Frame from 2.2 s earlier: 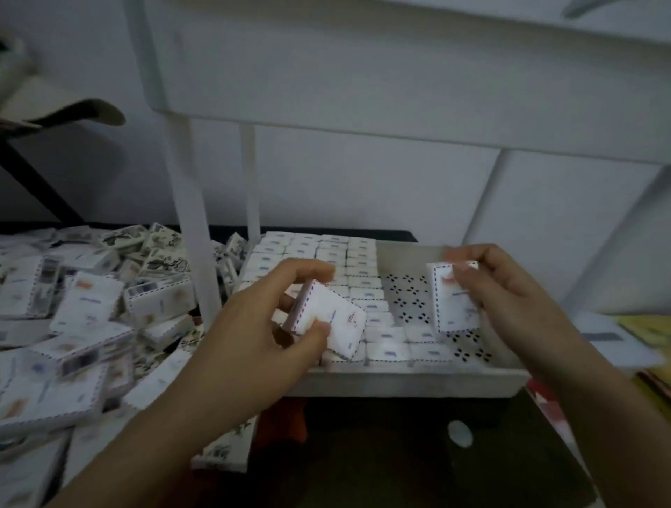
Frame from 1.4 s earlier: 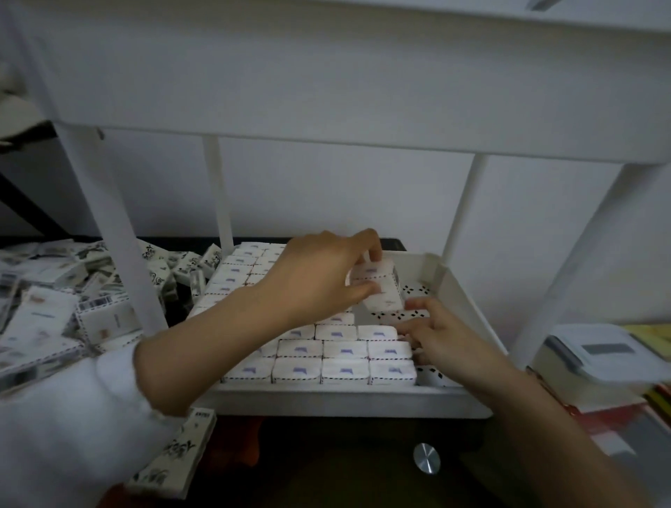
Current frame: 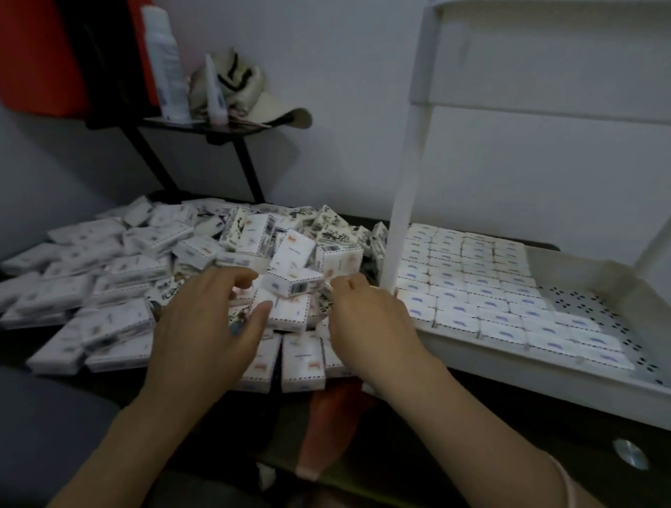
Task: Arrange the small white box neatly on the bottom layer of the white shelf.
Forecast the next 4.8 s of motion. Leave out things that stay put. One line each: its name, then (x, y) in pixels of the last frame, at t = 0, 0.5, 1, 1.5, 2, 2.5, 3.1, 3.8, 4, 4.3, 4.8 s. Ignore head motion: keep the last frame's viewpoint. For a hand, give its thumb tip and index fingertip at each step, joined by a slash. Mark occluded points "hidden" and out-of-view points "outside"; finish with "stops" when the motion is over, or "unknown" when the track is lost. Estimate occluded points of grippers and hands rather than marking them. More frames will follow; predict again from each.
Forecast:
small white box: (283, 309) (277, 311) (363, 332) (545, 283) (553, 250) (541, 238) (559, 292) (559, 297) stops
small white box: hidden (343, 338) (446, 321) (658, 283) (620, 266) (588, 274) (634, 271) (554, 286) stops
left hand: (265, 304)/(255, 279) (291, 338)/(272, 278) (369, 351)/(368, 312) (528, 294)/(560, 265) (545, 233)/(555, 230) (534, 229)/(539, 188) (550, 295)/(571, 279) (527, 281)/(563, 285) (510, 278)/(546, 281) (444, 305)/(480, 313) (297, 305)/(274, 275)
right hand: (337, 310)/(331, 278) (313, 347)/(333, 286) (436, 302)/(431, 288) (664, 278)/(658, 244) (592, 259)/(597, 266) (605, 235)/(547, 264) (667, 244)/(610, 260) (569, 291)/(544, 288) (565, 282)/(537, 298) (576, 242)/(556, 236) (346, 294)/(321, 252)

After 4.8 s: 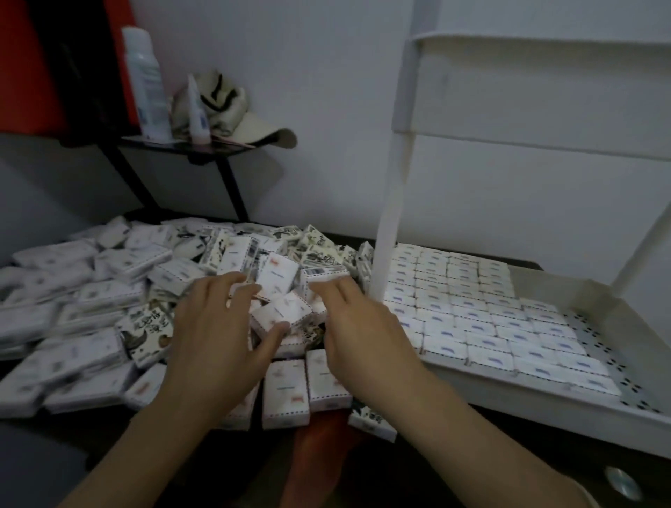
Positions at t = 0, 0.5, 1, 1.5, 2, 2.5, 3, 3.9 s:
small white box: (281, 313) (267, 305) (323, 334) (513, 300) (533, 243) (532, 278) (535, 288) hidden
small white box: (323, 279) (354, 291) (399, 309) (581, 270) (532, 297) (530, 298) (530, 298) hidden
small white box: hidden hidden hidden (320, 296) (320, 296) (320, 296) (320, 296) (302, 291)
left hand: (280, 333)/(255, 301) (267, 334)/(255, 286) (305, 369)/(322, 302) (498, 318)/(515, 286) (546, 228)/(521, 231) (533, 275)/(541, 258) (531, 276)/(533, 276) (268, 273)/(263, 254)
right hand: (330, 321)/(304, 277) (312, 277)/(302, 252) (395, 298)/(383, 270) (597, 260)/(599, 237) (544, 297)/(529, 281) (550, 294)/(550, 281) (576, 272)/(571, 248) (310, 307)/(311, 279)

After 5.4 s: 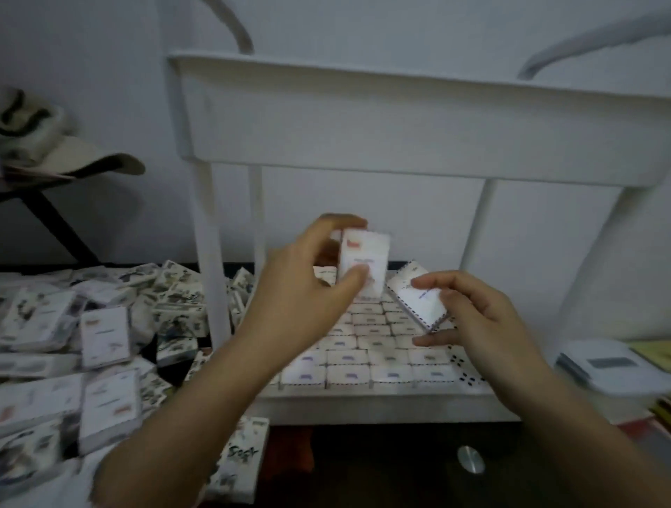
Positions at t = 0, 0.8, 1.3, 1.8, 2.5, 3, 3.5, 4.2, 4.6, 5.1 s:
small white box: (364, 263) (393, 265) hidden hidden hidden hidden hidden hidden hidden hidden
small white box: (419, 294) (435, 233) (416, 252) (390, 273) hidden hidden hidden hidden hidden hidden
small white box: (40, 403) (40, 403) (40, 403) (40, 403) (40, 403) (40, 403) (38, 404) (268, 380) (365, 298) (368, 306)
small white box: (110, 406) (110, 406) (110, 406) (110, 406) (110, 406) (122, 399) (110, 384) (346, 346) (425, 273) (397, 242)
left hand: (363, 267)/(370, 224) (399, 269)/(395, 240) (394, 282)/(395, 275) (373, 257)/(383, 261) (208, 418)/(225, 421) outside/(10, 391) (40, 419)/(48, 366) (257, 382)/(265, 349) (365, 263)/(373, 279) (396, 283)/(396, 280)
right hand: (444, 286)/(414, 286) (436, 227)/(454, 222) (415, 243)/(425, 232) (402, 270)/(388, 273) (282, 391)/(270, 393) (104, 412)/(124, 350) (95, 400)/(86, 338) (358, 332)/(343, 323) (428, 283)/(431, 251) (394, 241)/(403, 241)

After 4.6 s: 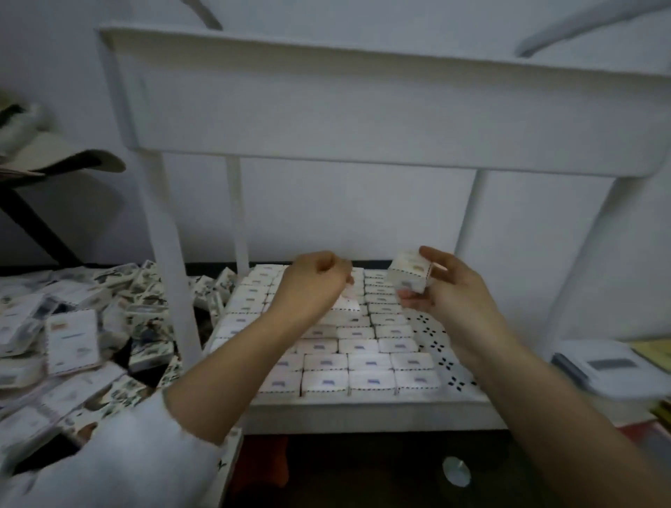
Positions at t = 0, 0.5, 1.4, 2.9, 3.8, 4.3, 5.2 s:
small white box: (346, 299) (354, 307) (371, 272) (408, 361) hidden hidden hidden
small white box: (410, 272) (385, 240) hidden (456, 379) stops
small white box: (75, 500) (75, 500) (75, 500) (75, 500) (75, 500) (61, 476) (377, 307)
small white box: hidden hidden hidden hidden (128, 467) (135, 486) (457, 304)
left hand: (346, 261)/(355, 279) (383, 283)/(385, 280) (394, 268)/(377, 239) (425, 320)/(398, 338) outside/(70, 453) outside/(87, 405) (391, 279)/(379, 278)
right hand: (413, 283)/(417, 249) (382, 239)/(392, 239) (385, 258)/(390, 274) (464, 355)/(436, 357) (129, 457)/(112, 409) outside/(96, 434) (476, 294)/(466, 293)

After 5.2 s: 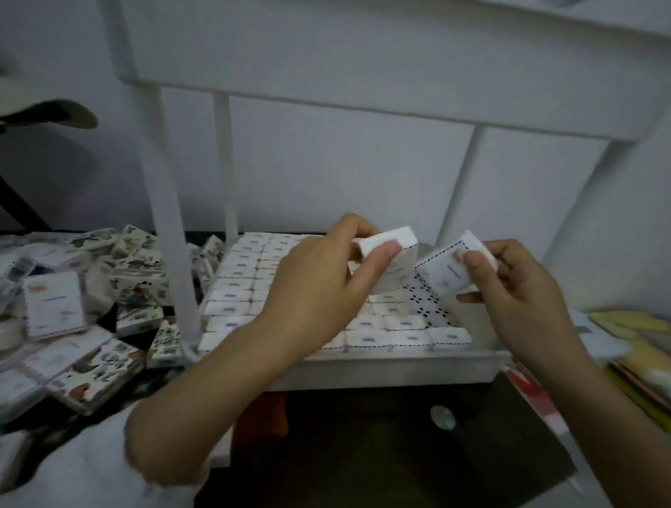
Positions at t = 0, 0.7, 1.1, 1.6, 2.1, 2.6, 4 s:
small white box: (389, 259) (461, 304) (430, 332) (430, 332) (430, 332) hidden hidden
small white box: (455, 265) (454, 253) (437, 287) (430, 303) (417, 328) hidden hidden
small white box: outside outside outside outside outside outside (358, 310)
small white box: (53, 304) (53, 304) (53, 304) (53, 304) (53, 304) (51, 305) (434, 271)
left hand: (396, 238)/(382, 239) (467, 305)/(443, 293) (444, 306)/(436, 308) (339, 327)/(353, 323) outside/(14, 467) outside (355, 291)/(368, 289)
right hand: (474, 254)/(461, 256) (442, 250)/(450, 245) (428, 282)/(421, 280) (427, 282)/(424, 246) (152, 396)/(115, 394) (72, 303)/(48, 254) (436, 267)/(426, 243)

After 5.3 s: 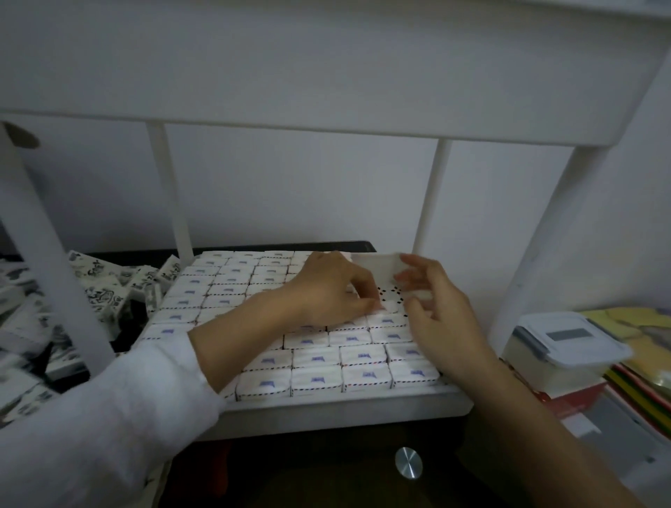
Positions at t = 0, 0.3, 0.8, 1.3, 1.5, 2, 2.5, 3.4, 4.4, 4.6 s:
small white box: outside outside outside outside outside outside outside (327, 253) (341, 279) hidden
small white box: outside outside outside outside outside outside (63, 367) (373, 280) hidden hidden
left hand: (382, 300)/(380, 297) (311, 313)/(324, 309) outside outside outside outside outside (335, 243)/(329, 219) (336, 279)/(353, 268) (201, 363)/(229, 341)
right hand: (409, 292)/(397, 255) (342, 310)/(309, 275) outside outside/(42, 352) outside/(27, 343) outside (98, 338)/(27, 305) (381, 280)/(361, 275) (362, 282)/(334, 261) (221, 333)/(194, 311)

